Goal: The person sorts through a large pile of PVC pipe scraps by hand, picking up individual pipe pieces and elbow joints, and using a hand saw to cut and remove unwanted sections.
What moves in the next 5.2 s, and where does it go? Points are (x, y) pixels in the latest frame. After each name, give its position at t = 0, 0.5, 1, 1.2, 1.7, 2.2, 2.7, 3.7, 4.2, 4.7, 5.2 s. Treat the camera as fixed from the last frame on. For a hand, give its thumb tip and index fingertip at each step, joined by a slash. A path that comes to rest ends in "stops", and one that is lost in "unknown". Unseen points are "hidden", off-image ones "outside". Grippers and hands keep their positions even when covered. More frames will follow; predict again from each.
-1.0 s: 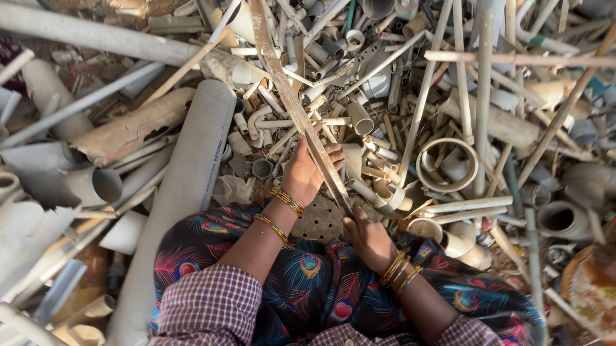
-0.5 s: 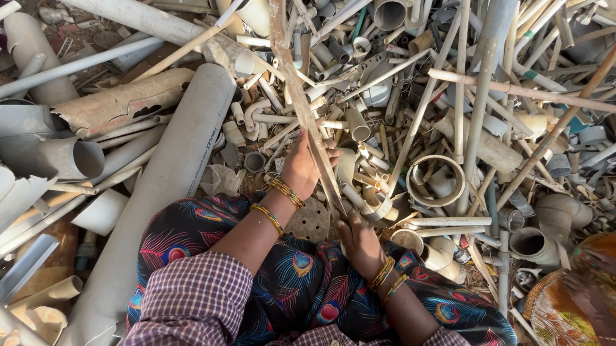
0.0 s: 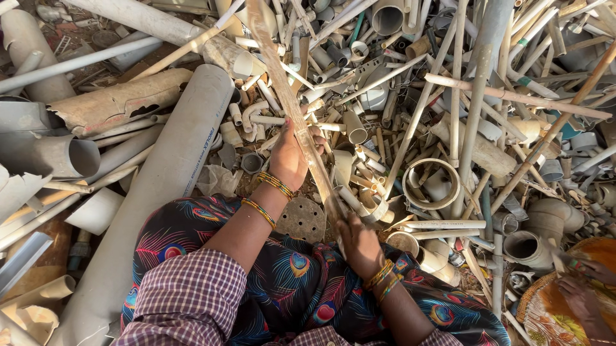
long dirty beige plastic strip: (292, 106) (292, 107) (294, 108) (297, 110) (306, 109) (309, 110) (320, 110) (294, 107) (283, 114) (301, 111) (302, 112)
dark metal hand saw blade: (335, 197) (334, 192) (334, 189) (335, 190) (335, 188) (335, 186) (341, 191) (325, 196) (359, 170) (356, 171) (345, 188)
left hand: (287, 116)/(308, 108) (285, 116)/(305, 107) (287, 119)/(306, 110) (290, 119)/(311, 110) (299, 126)/(320, 119) (306, 129)/(323, 127) (313, 135)/(330, 134) (283, 107)/(300, 102) (258, 98)/(280, 92) (315, 121)/(329, 107) (295, 116)/(335, 114)
right hand: (340, 220)/(339, 221) (340, 221)/(347, 212) (339, 222)/(346, 212) (339, 221)/(346, 210) (339, 218)/(340, 219) (339, 214)/(339, 215) (343, 212)/(346, 214) (332, 223)/(333, 217) (348, 212)/(359, 199) (349, 210)/(357, 196) (346, 211)/(350, 205)

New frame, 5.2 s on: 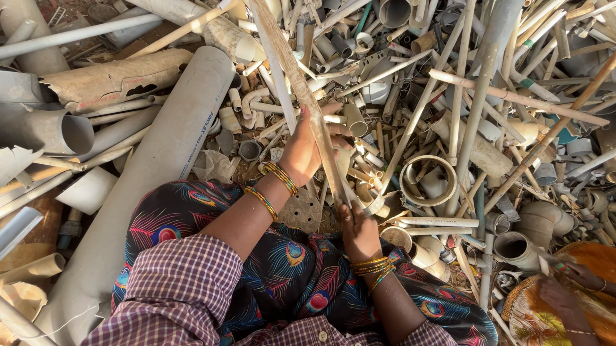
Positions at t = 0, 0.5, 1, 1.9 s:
dark metal hand saw blade: (344, 183) (338, 173) (332, 169) (337, 173)
right hand: (342, 206)/(346, 200) (346, 206)/(344, 207) (343, 206)/(337, 217) (343, 208)/(341, 208)

